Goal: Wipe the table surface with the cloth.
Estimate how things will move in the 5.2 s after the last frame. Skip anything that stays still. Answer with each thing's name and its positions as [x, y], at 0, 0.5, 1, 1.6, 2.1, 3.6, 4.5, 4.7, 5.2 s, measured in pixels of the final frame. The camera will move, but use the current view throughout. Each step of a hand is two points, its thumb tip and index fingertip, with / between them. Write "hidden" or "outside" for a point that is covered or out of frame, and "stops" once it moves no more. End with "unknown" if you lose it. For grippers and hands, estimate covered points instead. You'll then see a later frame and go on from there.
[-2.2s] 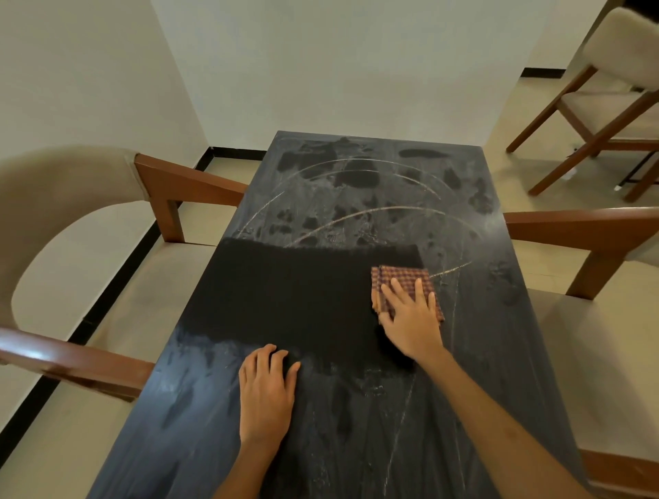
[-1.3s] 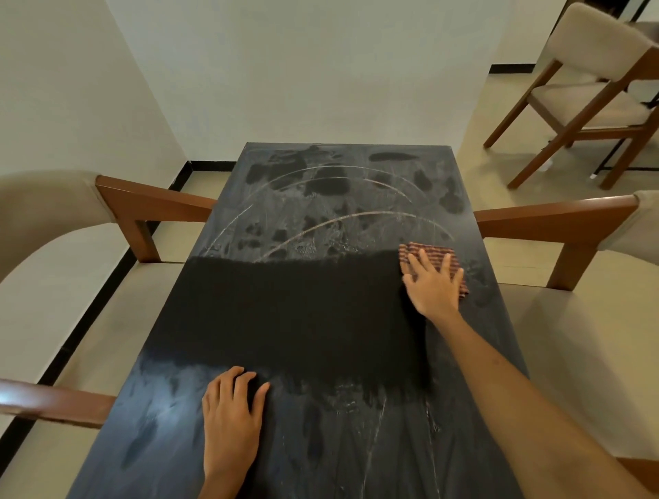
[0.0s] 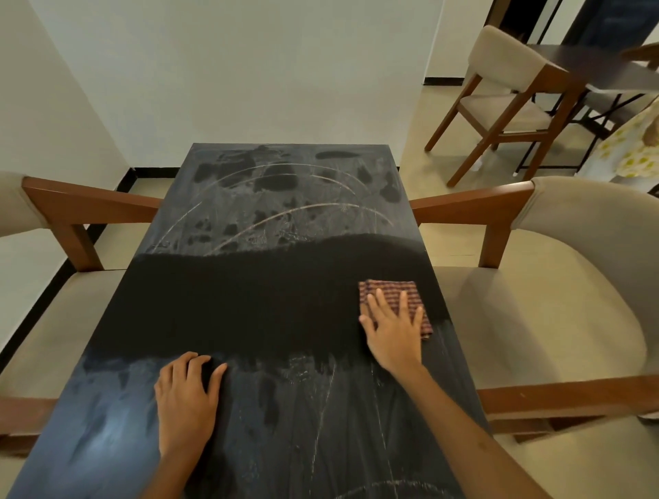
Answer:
red checkered cloth: [394, 308] [442, 330] [371, 359] [407, 387] [436, 420] outside outside outside outside
left hand: [219, 373]/[205, 367] [218, 371]/[204, 366] [216, 379]/[200, 371] [251, 459]/[238, 434] [251, 464]/[237, 435] [252, 466]/[235, 435] [270, 472]/[248, 440] stops
right hand: [364, 311]/[371, 290] [417, 331]/[424, 308] [339, 376]/[342, 347] [374, 393]/[379, 363] [406, 426]/[412, 388] outside outside outside outside

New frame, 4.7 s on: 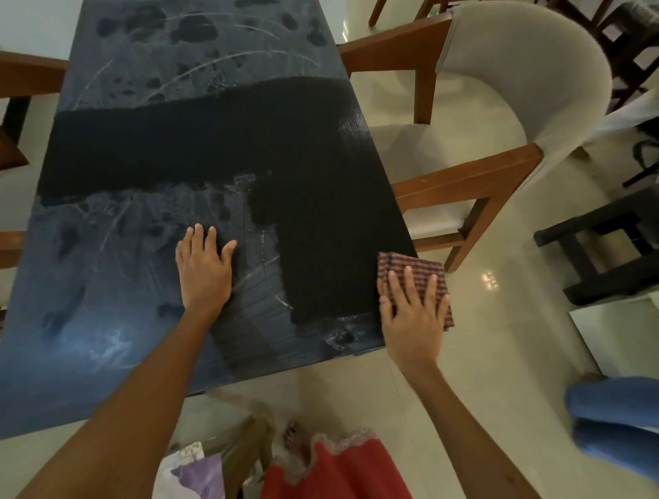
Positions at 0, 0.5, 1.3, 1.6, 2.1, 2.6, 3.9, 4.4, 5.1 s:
red checkered cloth: [414, 290] [331, 329] [287, 312] [300, 242] [241, 180] [243, 196] [169, 280] [250, 287] [266, 326]
left hand: [229, 242]/[207, 231] [227, 243]/[207, 232] [171, 254]/[162, 242] [114, 268]/[101, 257] [120, 244]/[107, 239] [119, 245]/[107, 237] [92, 280]/[84, 266] [65, 338]/[46, 325] [45, 338]/[32, 331]
right hand: [385, 296]/[395, 276] [302, 357]/[305, 326] [252, 333]/[262, 308] [271, 258]/[280, 241] [211, 187]/[222, 167] [210, 200]/[222, 180] [130, 303]/[145, 281] [215, 298]/[231, 269] [231, 341]/[247, 309]

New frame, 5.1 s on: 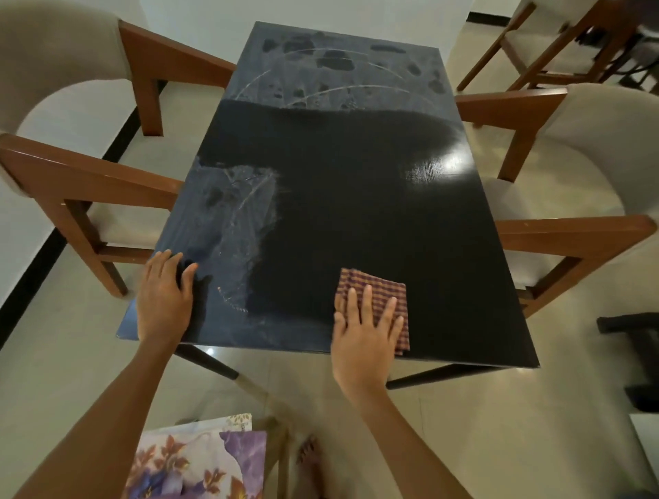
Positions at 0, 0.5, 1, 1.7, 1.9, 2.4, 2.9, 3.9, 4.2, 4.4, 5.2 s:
red checkered cloth: [372, 310] [286, 320] [386, 334] [295, 189] [262, 178] [207, 172] [198, 200] [213, 226] [262, 255] [202, 248] [211, 290]
left hand: [191, 266]/[178, 258] [191, 264]/[177, 260] [184, 264]/[171, 262] [176, 264]/[166, 268] [178, 266]/[170, 267] [178, 269]/[169, 268] [162, 269]/[161, 267] [155, 268]/[162, 268] [147, 271]/[147, 265] [127, 279]/[130, 275] [111, 297]/[114, 290]
right hand: [342, 313]/[354, 291] [251, 337]/[265, 311] [350, 337]/[367, 319] [263, 186]/[285, 168] [229, 177]/[250, 156] [175, 176]/[191, 154] [166, 205]/[185, 177] [183, 232]/[198, 204] [231, 258]/[249, 231] [167, 256]/[183, 224] [176, 300]/[192, 267]

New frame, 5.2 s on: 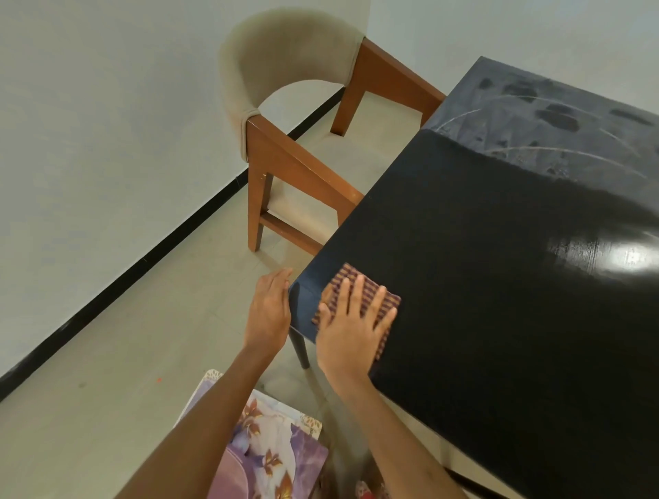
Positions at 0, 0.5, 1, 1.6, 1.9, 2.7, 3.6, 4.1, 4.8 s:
red checkered cloth: [356, 310] [344, 319] [320, 323] [389, 374] [421, 389] [642, 400] outside outside outside
left hand: [286, 281]/[286, 272] [272, 294]/[276, 282] [270, 296]/[275, 284] [331, 288]/[329, 280] [383, 287]/[386, 275] [590, 369]/[570, 337] outside outside outside
right hand: [327, 305]/[348, 280] [314, 320]/[330, 292] [276, 328]/[296, 294] [367, 417]/[365, 359] [381, 419]/[390, 370] outside/[653, 393] outside outside outside

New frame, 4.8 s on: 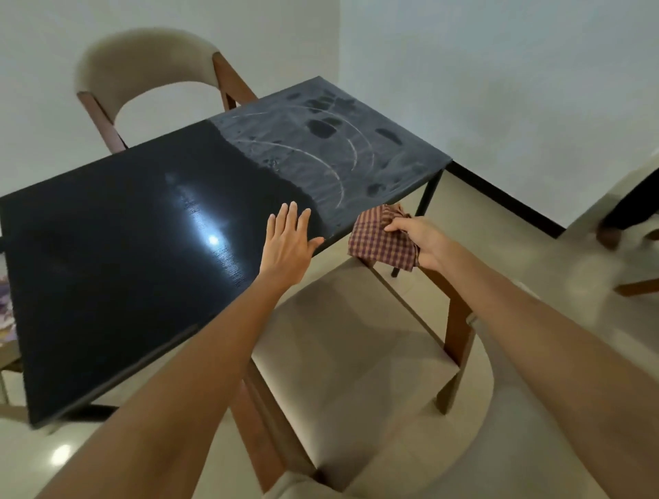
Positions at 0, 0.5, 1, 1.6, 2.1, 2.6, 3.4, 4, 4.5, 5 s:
red checkered cloth: [383, 238] [433, 212] [435, 191] [423, 135] [394, 96] [323, 83] [240, 115] [211, 124] [243, 112] [232, 133]
left hand: [318, 236]/[303, 210] [382, 218]/[355, 199] [402, 206]/[374, 192] [396, 161]/[372, 155] [369, 121]/[347, 121] [315, 106]/[297, 111] [273, 135]/[264, 145] [271, 133]/[263, 144] [273, 132]/[265, 142] [289, 142]/[281, 157]
right hand: [385, 231]/[383, 225] [442, 182]/[429, 195] [446, 162]/[432, 177] [431, 107]/[420, 119] [390, 81]/[387, 89] [315, 67]/[314, 76] [253, 116]/[236, 122] [217, 127]/[198, 130] [250, 117]/[232, 118] [241, 138]/[221, 141]

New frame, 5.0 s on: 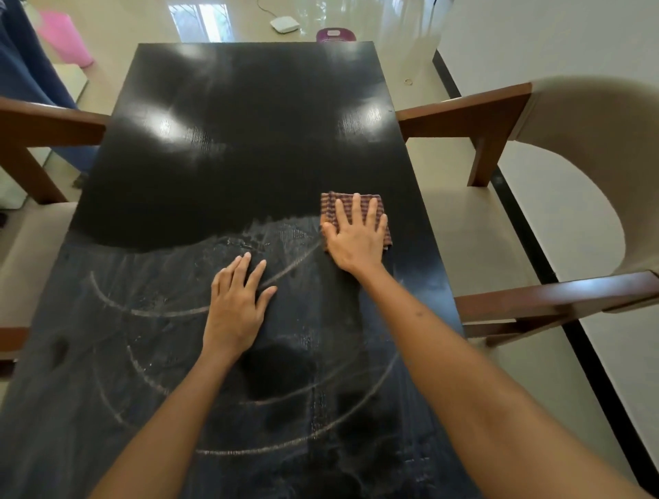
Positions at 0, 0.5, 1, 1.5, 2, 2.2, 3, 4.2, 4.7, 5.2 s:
red checkered cloth: [355, 220] [379, 238] [320, 256] [417, 274] [343, 290] [430, 311] [419, 345] [460, 397] [403, 423] [411, 455]
left hand: [269, 287]/[258, 265] [271, 287]/[259, 264] [271, 287]/[259, 264] [270, 288]/[259, 264] [270, 287]/[259, 264] [272, 290]/[263, 267] [280, 328]/[271, 305] [283, 329]/[273, 304] [288, 333]/[279, 310] [314, 366]/[312, 333]
right hand: [327, 223]/[340, 200] [357, 241]/[367, 216] [288, 264]/[302, 236] [390, 269]/[409, 248] [320, 298]/[328, 268] [408, 306]/[426, 281] [393, 341]/[411, 309] [427, 386]/[451, 356] [372, 427]/[389, 384] [377, 452]/[397, 407]

